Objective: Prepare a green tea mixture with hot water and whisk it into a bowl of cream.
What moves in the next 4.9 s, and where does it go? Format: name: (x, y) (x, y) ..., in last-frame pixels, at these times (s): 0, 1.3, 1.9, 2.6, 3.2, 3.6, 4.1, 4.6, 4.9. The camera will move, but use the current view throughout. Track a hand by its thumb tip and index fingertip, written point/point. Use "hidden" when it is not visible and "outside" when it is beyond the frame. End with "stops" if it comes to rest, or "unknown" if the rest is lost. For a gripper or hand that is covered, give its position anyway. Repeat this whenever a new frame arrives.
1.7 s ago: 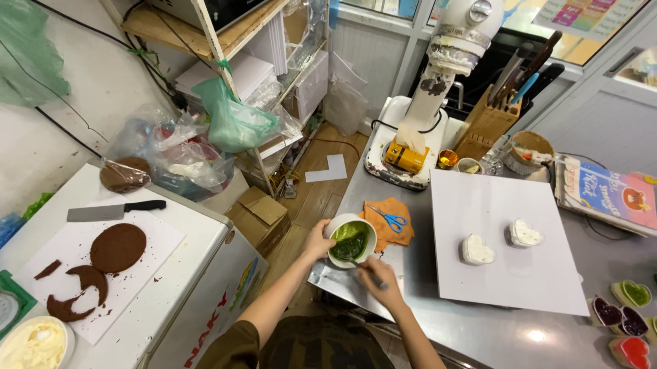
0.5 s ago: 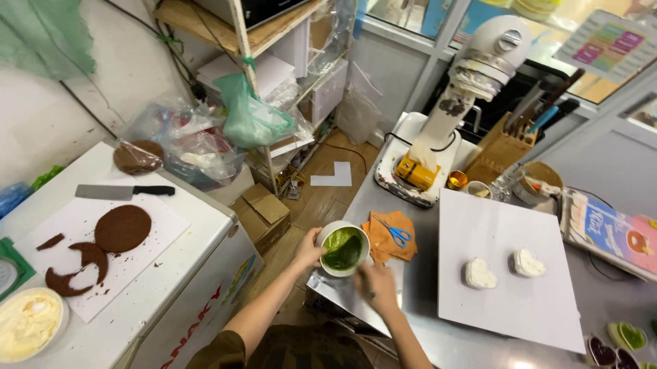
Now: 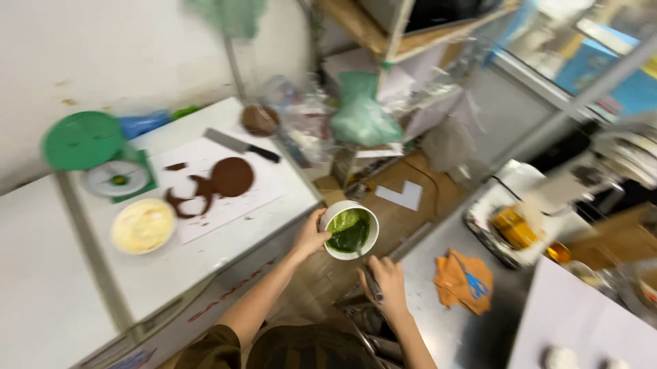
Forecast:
white bowl of dark green tea: (349, 230) (187, 243) (178, 222) (141, 238) (139, 248) (149, 242) (155, 241) (155, 243) (129, 252)
metal whisk with gray handle: (365, 266) (250, 190) (234, 213) (194, 232) (194, 248) (209, 254) (206, 245) (192, 223) (166, 220)
left hand: (329, 235)/(324, 211) (125, 237)/(149, 234) (140, 219)/(133, 216) (126, 244)/(95, 234) (119, 250)/(92, 246) (124, 245)/(106, 243) (131, 246)/(111, 243) (130, 250)/(111, 250) (102, 260)/(84, 263)
right hand: (365, 270)/(370, 264) (259, 186)/(261, 182) (238, 212)/(241, 207) (193, 237)/(198, 233) (194, 250)/(200, 247) (209, 246)/(215, 245) (208, 239)/(218, 235) (194, 225)/(201, 221) (177, 229)/(184, 229)

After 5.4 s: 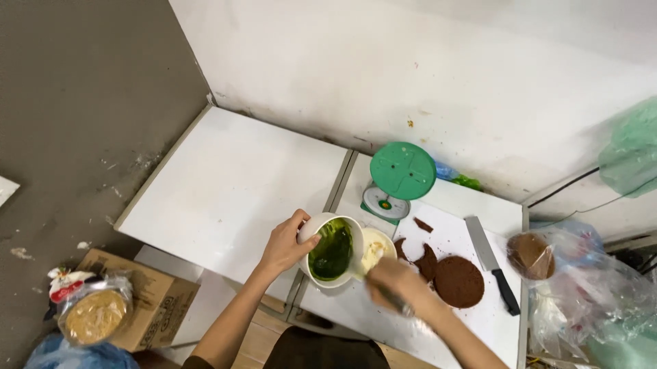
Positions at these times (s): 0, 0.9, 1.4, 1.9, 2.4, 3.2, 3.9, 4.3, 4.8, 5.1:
white bowl of dark green tea: (333, 250) (328, 220) (330, 224) (332, 224) stops
metal whisk with gray handle: (370, 279) (354, 257) (344, 256) (367, 253) (370, 244) (371, 248) (381, 253) (363, 260) (362, 257) (379, 245)
left hand: (319, 239)/(310, 225) (317, 210)/(311, 195) (321, 213)/(313, 196) stops
right hand: (370, 280)/(375, 280) (356, 261)/(356, 260) (347, 262)/(354, 260) (360, 258)/(361, 262) (371, 247)/(374, 249) (364, 258)/(365, 257) (370, 262)/(373, 262) (365, 260)/(369, 260) (365, 260)/(370, 257) (372, 251)/(373, 256)

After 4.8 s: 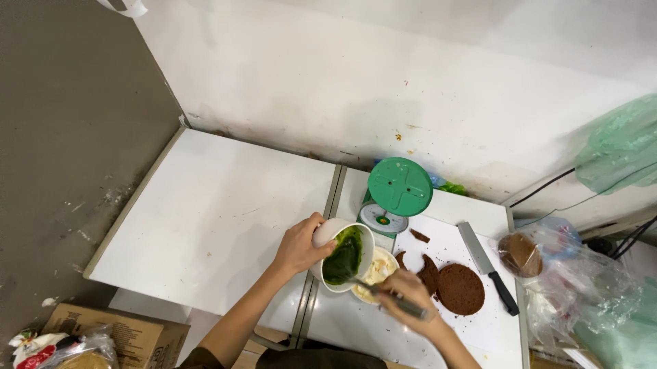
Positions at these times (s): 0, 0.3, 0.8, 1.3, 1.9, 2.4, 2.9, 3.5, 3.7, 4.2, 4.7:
white bowl of dark green tea: (344, 255) (345, 254) (347, 247) (348, 249) (349, 250) (348, 252) (352, 249) (366, 248) stops
metal whisk with gray handle: (377, 290) (391, 275) (389, 272) (377, 285) (393, 275) (381, 289) (425, 278) (429, 314) (436, 314) (437, 322) (438, 323)
left hand: (335, 245)/(324, 228) (335, 245)/(324, 228) (335, 239)/(325, 223) (338, 238)/(328, 221) (339, 241)/(329, 224) (338, 241)/(328, 225) (344, 239)/(332, 223) (358, 242)/(346, 222) (367, 247)/(356, 223) (374, 253)/(364, 224) (367, 247)/(358, 224)
right hand: (381, 293)/(385, 289) (385, 282)/(386, 287) (389, 282)/(391, 276) (386, 283)/(389, 285) (391, 284)/(393, 277) (388, 290)/(393, 290) (431, 281)/(431, 280) (440, 321)/(436, 314) (445, 321)/(440, 314) (447, 329)/(442, 321) (448, 330)/(442, 322)

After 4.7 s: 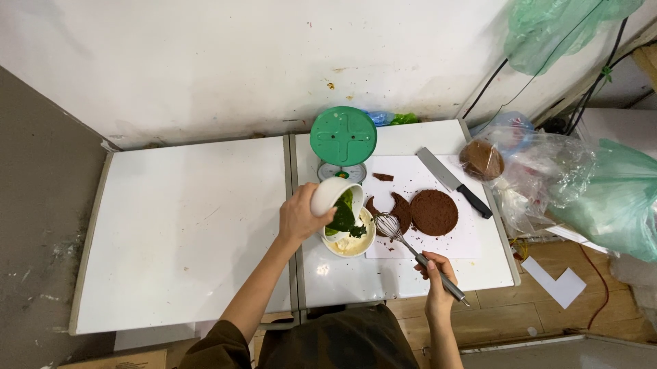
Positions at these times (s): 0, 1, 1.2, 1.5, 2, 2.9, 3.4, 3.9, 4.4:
white bowl of dark green tea: (338, 208) (293, 202) (290, 200) (311, 153) (337, 135) (345, 138) stops
metal whisk with gray handle: (420, 257) (417, 257) (421, 258) (397, 254) (400, 256) (377, 239) (374, 245) (396, 248) (377, 257)
left hand: (333, 210)/(318, 189) (269, 212)/(278, 212) (261, 203)/(271, 205) (277, 147)/(287, 154) (310, 128)/(314, 146) (327, 233)/(329, 234) (325, 238)/(330, 236) (316, 234)/(340, 242) (321, 235)/(342, 245)
right hand: (430, 261)/(424, 256) (429, 257)/(423, 253) (432, 258)/(425, 254) (405, 256)/(402, 251) (405, 256)/(404, 253) (376, 239)/(376, 241) (373, 249)/(371, 246) (408, 240)/(402, 246) (374, 254)/(378, 260)

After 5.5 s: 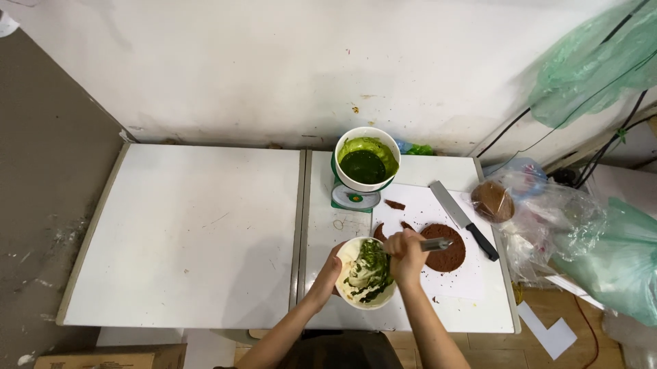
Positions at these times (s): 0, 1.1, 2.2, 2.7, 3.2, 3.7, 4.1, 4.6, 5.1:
metal whisk with gray handle: (398, 251) (387, 257) (373, 262) (369, 258) (374, 261) (361, 266) (362, 261) (389, 241) (377, 257)
white bowl of cream: (364, 273) (357, 266) (343, 247) (349, 253) (340, 247) (349, 249) (348, 249) (349, 257) (343, 247)
left hand: (336, 255)/(345, 242) (324, 246)/(336, 233) (307, 239)/(319, 223) (312, 247)/(322, 228) (306, 245)/(315, 224) (314, 248)/(320, 224) (314, 250)/(318, 224) (318, 252)/(326, 226) (312, 246)/(321, 220)
right hand: (404, 233)/(408, 253) (385, 251)/(392, 266) (368, 256)/(370, 270) (365, 253)/(366, 265) (371, 258)/(375, 274) (359, 259)/(361, 271) (354, 253)/(357, 268) (384, 234)/(384, 252) (380, 242)/(377, 253)

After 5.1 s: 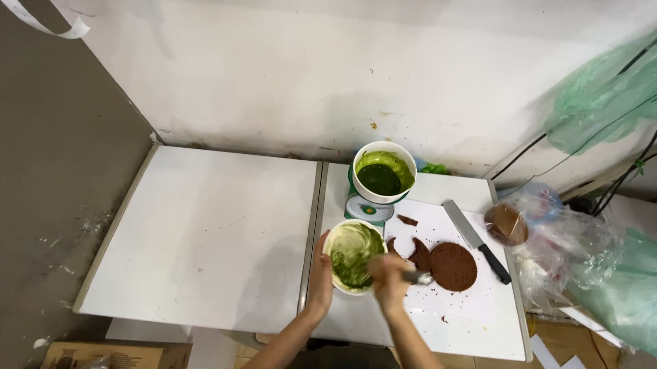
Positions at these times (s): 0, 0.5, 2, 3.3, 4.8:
metal whisk with gray handle: (387, 270) (387, 274) (374, 262) (380, 274) (388, 254)
white bowl of cream: (354, 256) (352, 249) (359, 264) (345, 246) (358, 262)
left hand: (324, 255)/(332, 231) (316, 247)/(323, 229) (321, 261)/(327, 235) (316, 248)/(319, 223) (328, 257)/(332, 229)
right hand: (390, 255)/(387, 266) (394, 258)/(390, 278) (372, 257)/(370, 273) (380, 262)/(375, 273) (385, 246)/(380, 262)

